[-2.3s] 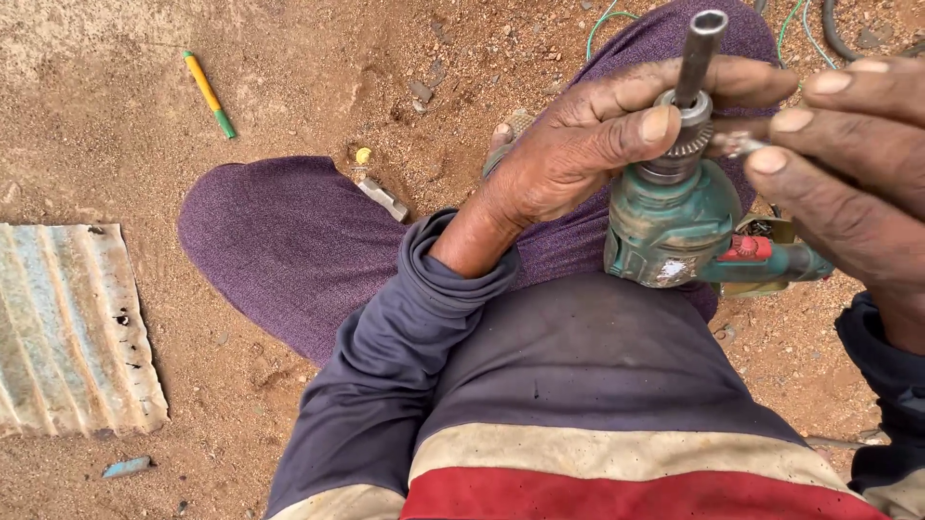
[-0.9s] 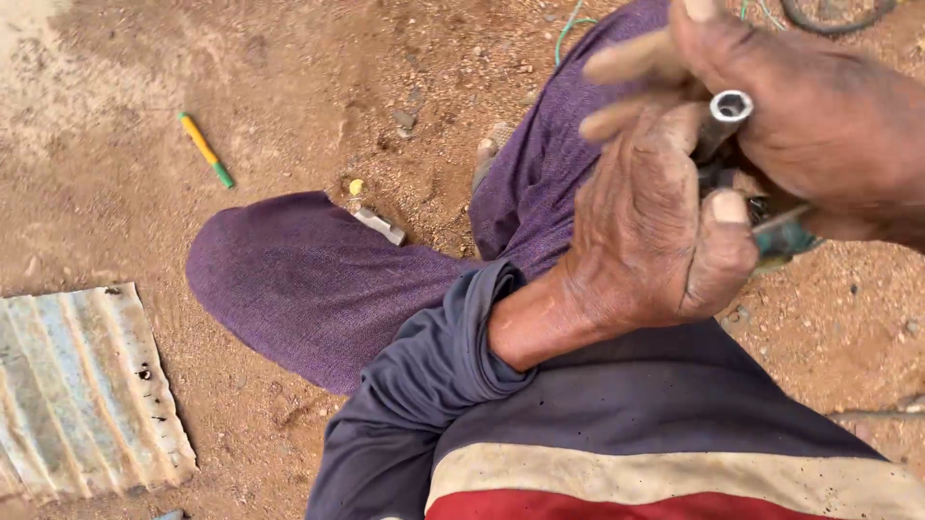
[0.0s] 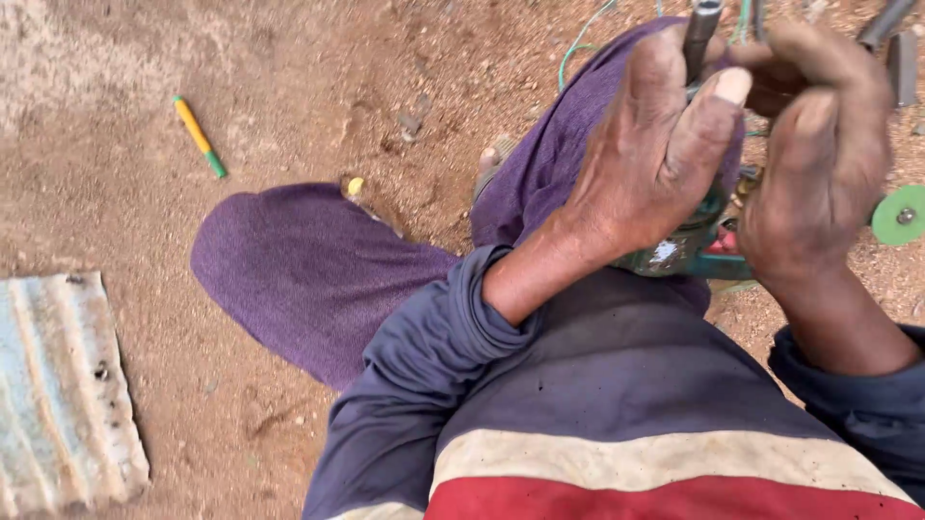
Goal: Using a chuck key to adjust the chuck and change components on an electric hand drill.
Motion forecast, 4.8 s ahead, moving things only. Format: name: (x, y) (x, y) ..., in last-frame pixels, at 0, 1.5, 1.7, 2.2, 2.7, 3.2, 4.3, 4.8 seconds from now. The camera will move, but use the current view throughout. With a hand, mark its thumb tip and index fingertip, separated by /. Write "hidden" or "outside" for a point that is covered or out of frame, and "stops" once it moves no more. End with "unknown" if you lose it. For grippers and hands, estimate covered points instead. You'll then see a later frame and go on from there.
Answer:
green electric hand drill: (679, 243) (702, 246) (745, 214) (757, 173) (691, 244) (674, 218) (711, 213) (751, 165)
metal chuck key: hidden (689, 140) (813, 166) (750, 155) (697, 146) (890, 95) (749, 179) (785, 183)
left hand: (727, 98)/(695, 52) (773, 148)/(680, 76) (784, 165)/(721, 94) (786, 203)/(758, 121) (756, 149)/(712, 64) (691, 132)/(666, 76) (752, 132)/(754, 88) (749, 110)/(733, 80)
right hand: (836, 113)/(785, 50) (731, 148)/(739, 144) unknown

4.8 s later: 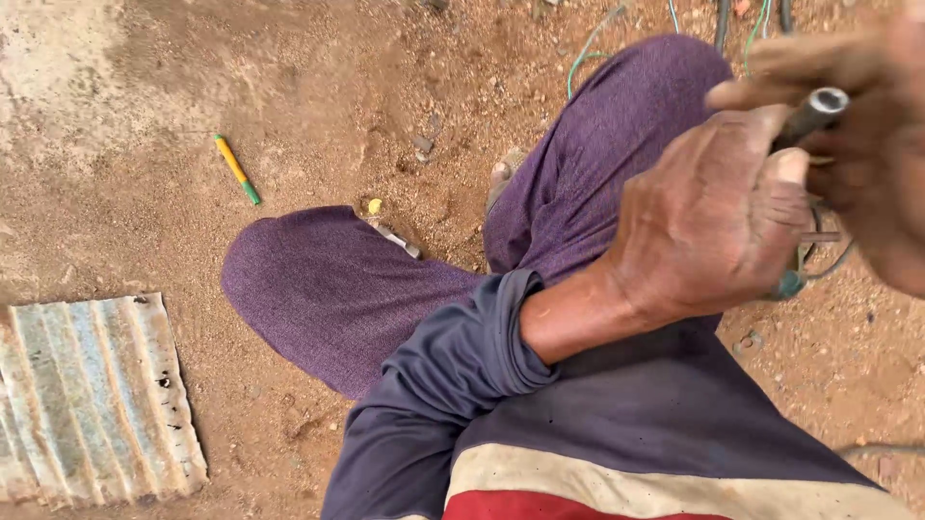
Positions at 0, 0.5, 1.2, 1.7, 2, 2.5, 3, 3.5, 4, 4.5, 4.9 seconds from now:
green electric hand drill: (781, 217) (598, 251) (697, 263) (695, 275) (693, 278) (728, 302) (773, 258) (717, 265) (674, 251) (665, 262) (674, 272)
metal chuck key: (817, 237) (847, 216) (890, 187) (788, 220) (772, 225) (718, 188) (765, 183) (817, 178) (876, 171) (753, 212) (721, 212)
left hand: (777, 166)/(761, 129) (737, 174)/(714, 126) (729, 164)/(727, 96) (697, 202)/(752, 168) (710, 199)/(761, 167) (796, 213)/(711, 104) (791, 228)/(768, 159) (782, 184)/(746, 129) (703, 158)/(698, 118) (669, 163)/(717, 157) (712, 205)/(731, 130)
right hand: (728, 248)/(710, 166) (770, 185)/(738, 155) (862, 218)/(834, 199) (797, 209)/(821, 210) (762, 226)/(795, 233) (763, 207)/(768, 198) (800, 78)/(688, 120) (744, 151)/(734, 111) (854, 201)/(834, 165) (745, 209)/(770, 201) (745, 207)/(729, 194)

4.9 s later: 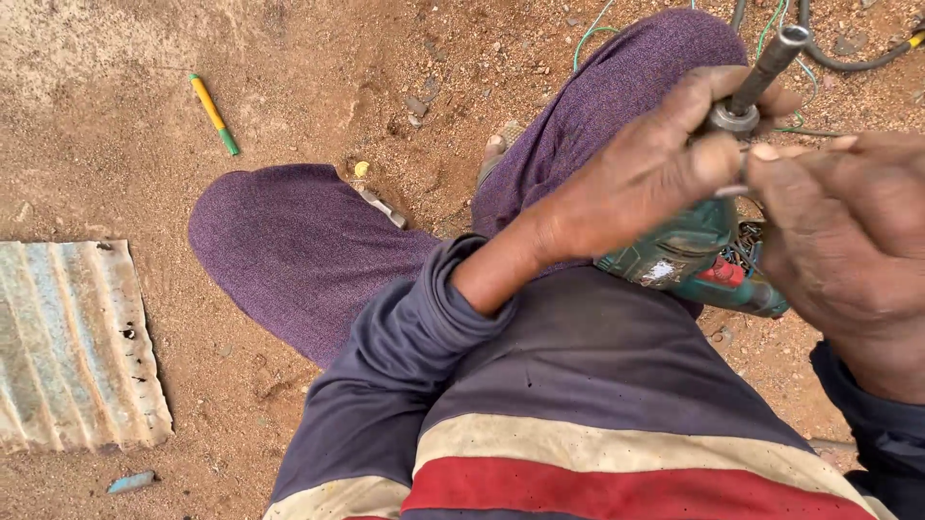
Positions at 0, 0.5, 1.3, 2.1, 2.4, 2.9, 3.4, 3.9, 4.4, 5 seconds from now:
green electric hand drill: (679, 243) (778, 236) (715, 248) (667, 241) (671, 241) (698, 268) (757, 250) (727, 253) (664, 279) (646, 279)
metal chuck key: (737, 181) hidden hidden (753, 195) (740, 184) (706, 156) hidden hidden hidden hidden
left hand: (731, 168)/(758, 89) (765, 175)/(759, 123) (768, 154)/(763, 81) (688, 124)/(742, 136) (703, 116)/(753, 113) (769, 179)/(708, 62) (761, 162)/(745, 102) (811, 189)/(766, 117) (768, 141)/(709, 46) (790, 99)/(778, 75)
right hand: (764, 176)/(749, 159) (802, 34)/(714, 56) (882, 167)/(791, 99) (750, 199)/(773, 200) (755, 181)/(748, 189) (726, 178)/(734, 159) (755, 92)/(739, 123) (733, 158)/(773, 103) (727, 133)/(753, 99) (649, 133)/(683, 105)

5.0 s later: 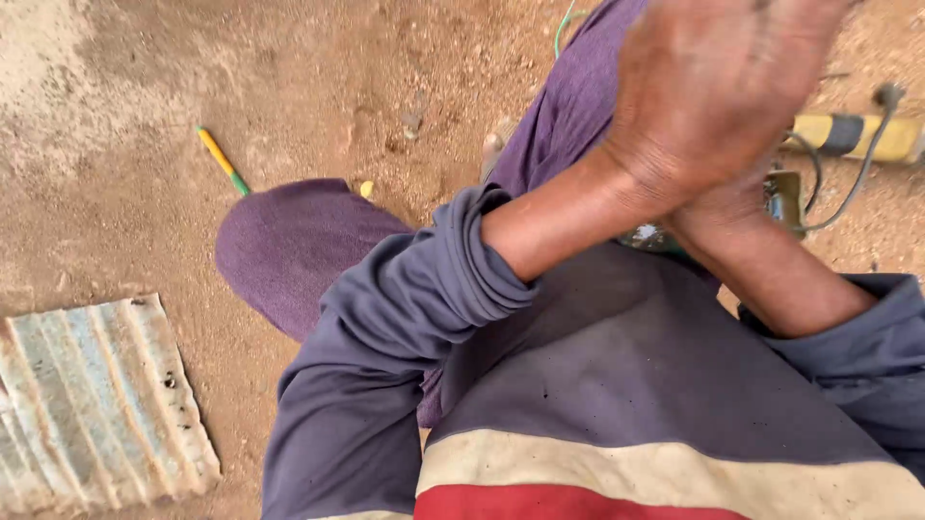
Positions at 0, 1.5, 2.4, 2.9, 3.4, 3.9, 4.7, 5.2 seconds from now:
green electric hand drill: (653, 235) (666, 241) (682, 182) (662, 187) (690, 185) (731, 148) (736, 147) (725, 152)
metal chuck key: hidden hidden (754, 68) (742, 91) (778, 105) (804, 116) (749, 120) (876, 87)
left hand: (765, 22)/(750, 2) (673, 39)/outside (722, 75)/(743, 1) (717, 87)/outside (723, 177)/(757, 85) (703, 194)/(738, 104) (713, 163)/(719, 80) (707, 128)/(691, 32)
right hand: (635, 93)/(664, 60) (656, 183)/(649, 141) (773, 87)/(754, 88) (786, 155)/(751, 148) unknown

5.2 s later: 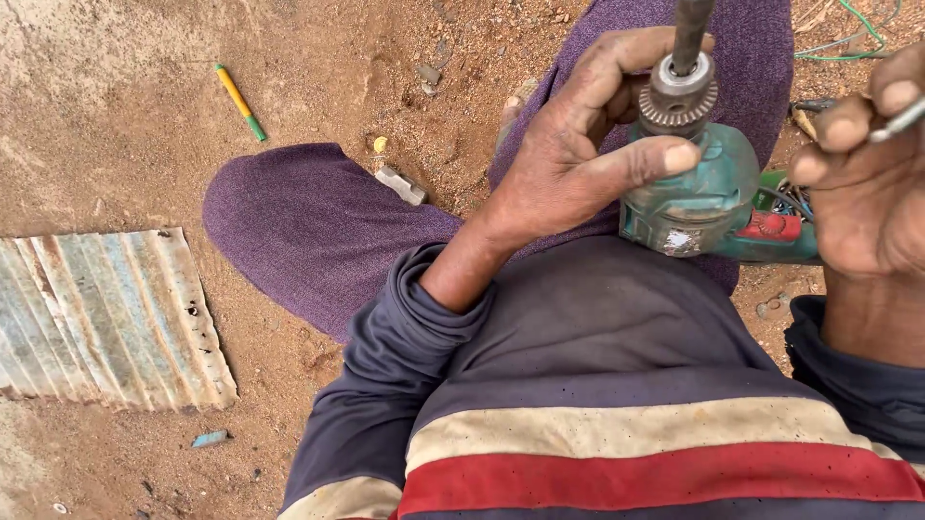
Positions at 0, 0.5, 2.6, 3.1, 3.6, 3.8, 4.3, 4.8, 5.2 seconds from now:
green electric hand drill: (694, 195) (697, 189) (730, 174) (718, 153) (706, 156) (704, 152) (719, 171) (696, 206) (689, 195)
metal chuck key: (896, 123) (863, 136) hidden hidden hidden hidden hidden hidden hidden
left hand: (678, 168)/(674, 58) (695, 157)/(681, 32) (704, 117)/(696, 73) (681, 49)/(687, 42) (673, 41)/(680, 33) (673, 36)/(677, 36) (684, 71)/(672, 43) (721, 143)/(702, 92) (670, 106)/(652, 86)
right hand: outside/(894, 120) (902, 153)/(916, 103) unknown

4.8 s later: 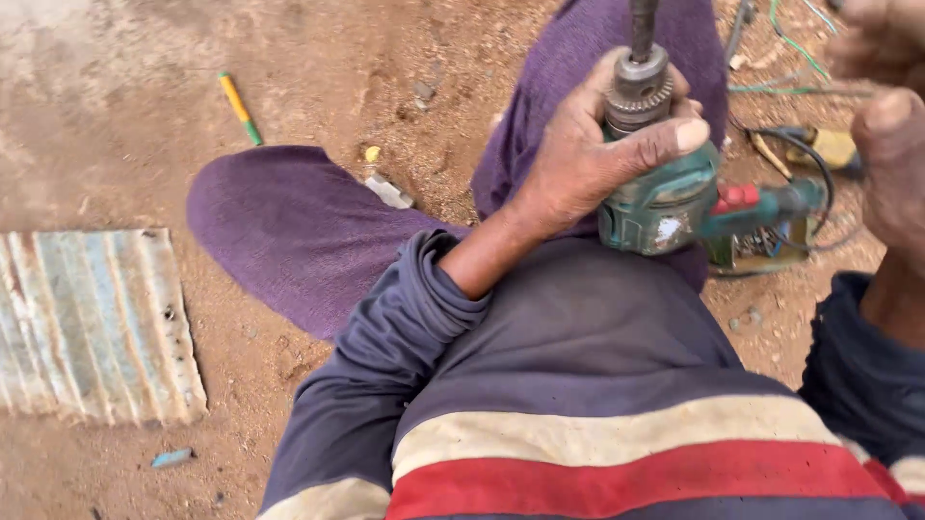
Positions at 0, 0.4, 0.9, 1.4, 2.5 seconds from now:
green electric hand drill: (662, 195) (654, 184) (570, 182) (519, 189) (511, 194)
black power cord with plug: (824, 231) (824, 231) (824, 231) (867, 191) outside
left hand: (680, 134)/(663, 90) (630, 99)/(616, 84) (508, 132)/(494, 96) (439, 137)/(430, 101) (441, 143)/(433, 123)
right hand: (873, 112)/(884, 49) (812, 227)/(868, 152) (702, 239)/(730, 198) (837, 191)/(871, 195) outside

